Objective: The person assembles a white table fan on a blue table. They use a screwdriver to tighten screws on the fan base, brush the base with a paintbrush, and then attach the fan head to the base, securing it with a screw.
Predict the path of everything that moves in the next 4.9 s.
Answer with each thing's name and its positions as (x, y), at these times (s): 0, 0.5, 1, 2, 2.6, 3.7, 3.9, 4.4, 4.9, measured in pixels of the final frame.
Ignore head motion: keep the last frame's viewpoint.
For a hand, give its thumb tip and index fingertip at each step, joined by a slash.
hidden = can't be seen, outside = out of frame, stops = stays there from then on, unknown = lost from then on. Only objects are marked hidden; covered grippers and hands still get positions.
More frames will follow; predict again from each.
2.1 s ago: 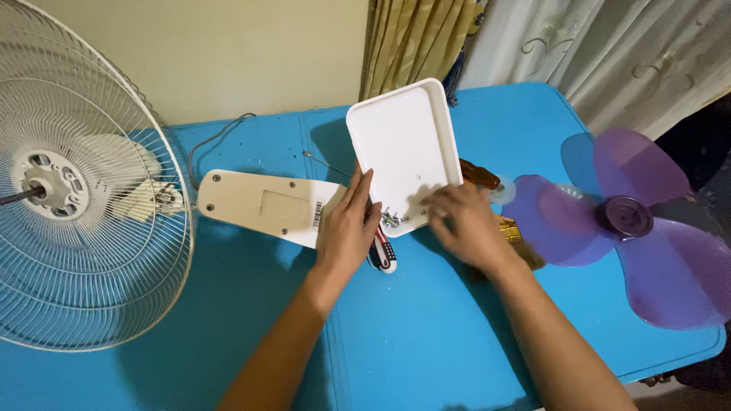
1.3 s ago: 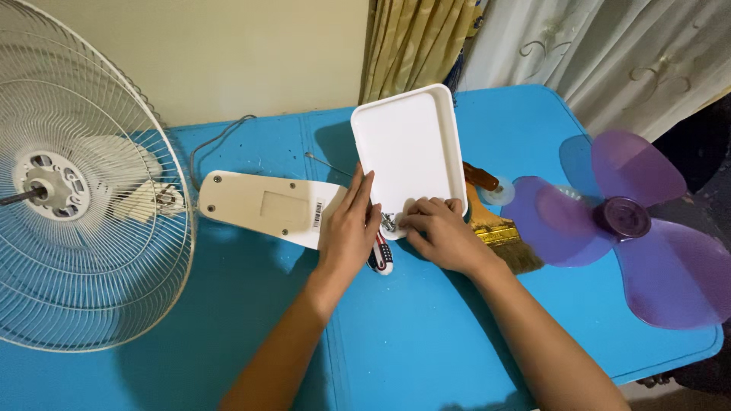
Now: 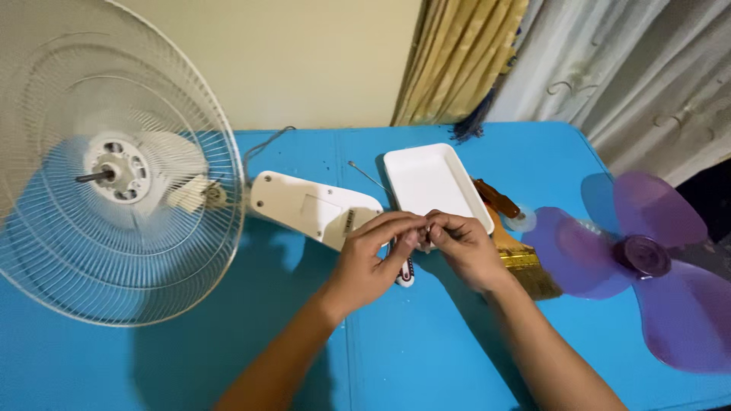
flag-patterned screwdriver: (405, 269) (405, 269) (401, 245) (403, 238) (400, 240) (363, 231) (362, 225) (358, 211) (347, 207)
small metal screw: (424, 233) (370, 241) (350, 247) (309, 221) (312, 225) (285, 197) (280, 197) (268, 198) (262, 199)
left hand: (414, 237)/(422, 220) (364, 250)/(364, 236) (349, 255)/(348, 239) (297, 223)/(313, 220) (307, 225)/(317, 220) (313, 226)/(314, 226) (290, 221)/(281, 220) (289, 229)/(285, 233) (287, 228)/(285, 231)
right hand: (434, 229)/(418, 233) (380, 226)/(372, 240) (390, 262)/(416, 261) (428, 249)/(419, 239) (425, 252)/(417, 239) (391, 244)/(377, 236) (390, 239)/(378, 230) (385, 217)/(379, 212) (371, 209)/(370, 203)

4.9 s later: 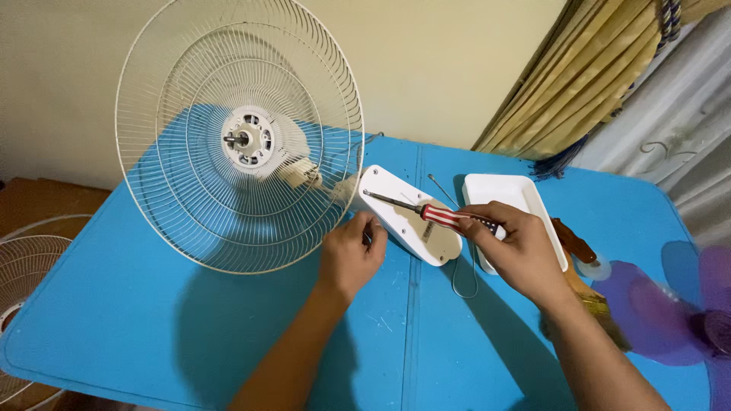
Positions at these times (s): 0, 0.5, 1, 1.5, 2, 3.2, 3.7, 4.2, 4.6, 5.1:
flag-patterned screwdriver: (437, 215) (420, 192) (414, 190) (418, 196) (418, 195) (415, 198) (413, 196) (437, 167) (445, 151) (442, 148)
small metal screw: (365, 192) (363, 192) (357, 194) (359, 190) (362, 192) (361, 192) (369, 176) (376, 163) (377, 166) (376, 172)
left hand: (375, 223)/(372, 225) (379, 223)/(374, 226) (358, 216)/(354, 203) (373, 209)/(348, 173) (372, 209)/(351, 175) (371, 210)/(349, 176) (373, 213)/(350, 177) (366, 205)/(350, 177) (388, 194)/(373, 147) (396, 186)/(368, 151)
right hand: (465, 221)/(460, 216) (436, 210)/(444, 171) (447, 186)/(454, 153) (454, 193)/(467, 163) (447, 199)/(461, 161) (441, 209)/(453, 167) (440, 217)/(452, 184) (481, 167)/(481, 155) (496, 130)/(486, 136) (498, 132)/(481, 119)

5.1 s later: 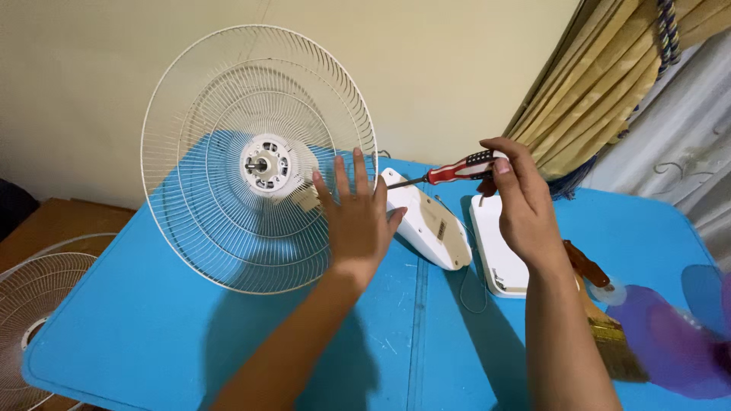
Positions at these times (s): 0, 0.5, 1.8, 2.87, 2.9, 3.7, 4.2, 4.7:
flag-patterned screwdriver: (448, 174) (448, 181) (431, 228) (427, 229) (425, 232) (427, 231) (425, 235) (424, 237)
small metal screw: (385, 196) (384, 202) (377, 224) stops
left hand: (404, 208)/(378, 175) (401, 221)/(378, 184) (396, 244)/(372, 208) (393, 241)/(372, 210) stops
right hand: (500, 159)/(484, 147) (492, 160)/(490, 148) (460, 222)/(478, 227) (459, 227)/(466, 211) (457, 229)/(465, 207) (459, 236)/(470, 237) (454, 239)/(470, 211) (445, 243)/(465, 199)

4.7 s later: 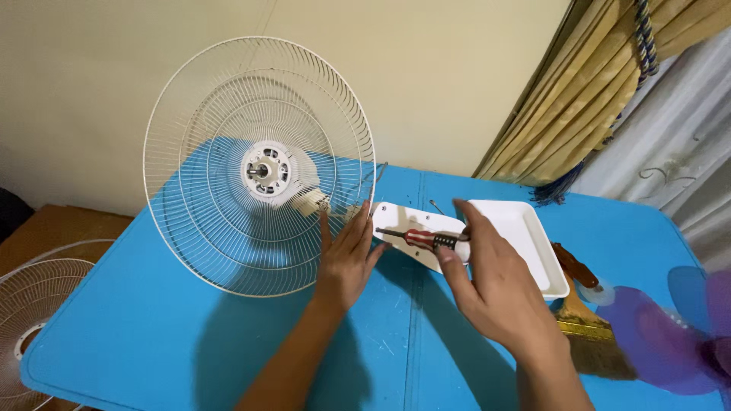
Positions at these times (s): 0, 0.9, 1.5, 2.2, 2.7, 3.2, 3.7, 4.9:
flag-patterned screwdriver: (421, 239) (424, 242) (422, 243) (422, 248) (428, 247) (427, 251) (430, 261) (436, 264)
small metal screw: (377, 229) (377, 232) (378, 231) (378, 235) (378, 241) (380, 245) stops
left hand: (385, 247)/(371, 219) (386, 246)/(371, 220) (386, 247)/(373, 219) (381, 252)/(379, 209) (385, 259)/(381, 217) (385, 266)/(381, 220) stops
right hand: (441, 243)/(459, 201) (455, 238)/(461, 219) (440, 257)/(456, 222) (434, 274)/(442, 240) (440, 248)/(475, 242) (456, 255)/(471, 242) (454, 270)/(457, 260) (451, 293)/(459, 254)

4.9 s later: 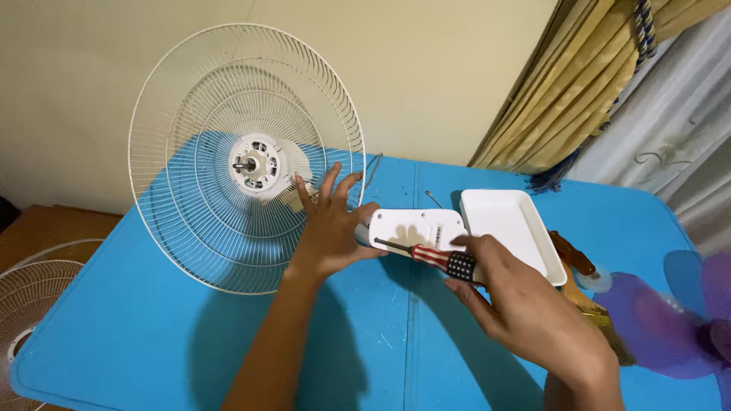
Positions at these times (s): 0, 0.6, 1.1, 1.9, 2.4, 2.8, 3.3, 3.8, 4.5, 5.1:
flag-patterned screwdriver: (429, 256) (421, 252) (437, 226) (438, 228) (432, 232) (423, 233) (487, 218) (482, 222) (483, 225) (472, 229)
left hand: (384, 259)/(375, 214) (385, 259)/(374, 218) (382, 255)/(376, 210) (382, 257)/(375, 214) (380, 257)/(379, 212) (381, 258)/(377, 211) (384, 253)/(380, 193) (386, 265)/(377, 208) stops
right hand: (446, 285)/(453, 245) (432, 260)/(449, 255) (457, 242)/(464, 219) (459, 247)/(460, 223) (451, 259)/(448, 232) (432, 248)/(447, 227) (512, 231)/(514, 214) (503, 236)/(500, 221) (506, 238)/(509, 229) (479, 241)/(485, 225)

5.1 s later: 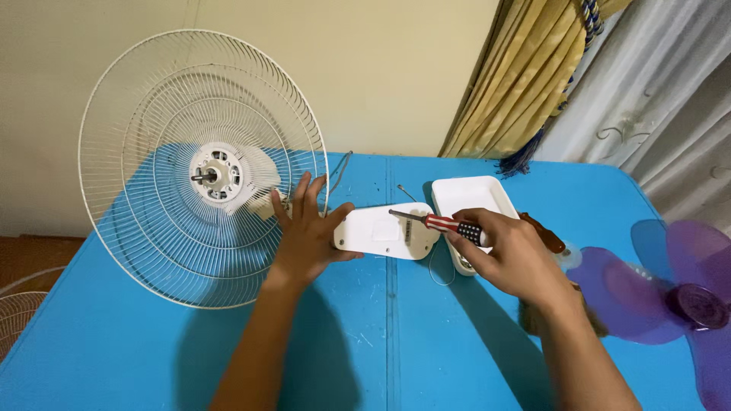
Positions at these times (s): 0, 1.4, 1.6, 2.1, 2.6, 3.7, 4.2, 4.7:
flag-patterned screwdriver: (441, 223) (449, 255) (450, 253) (445, 262) (439, 261) (480, 248) (475, 249) (471, 246)
right hand: (447, 234)/(454, 217) (467, 263)/(471, 246) (470, 257)/(475, 249) (462, 285)/(466, 253) (451, 264)/(466, 268) (494, 257)/(500, 243) (490, 269)/(484, 248) (486, 259)/(493, 246)

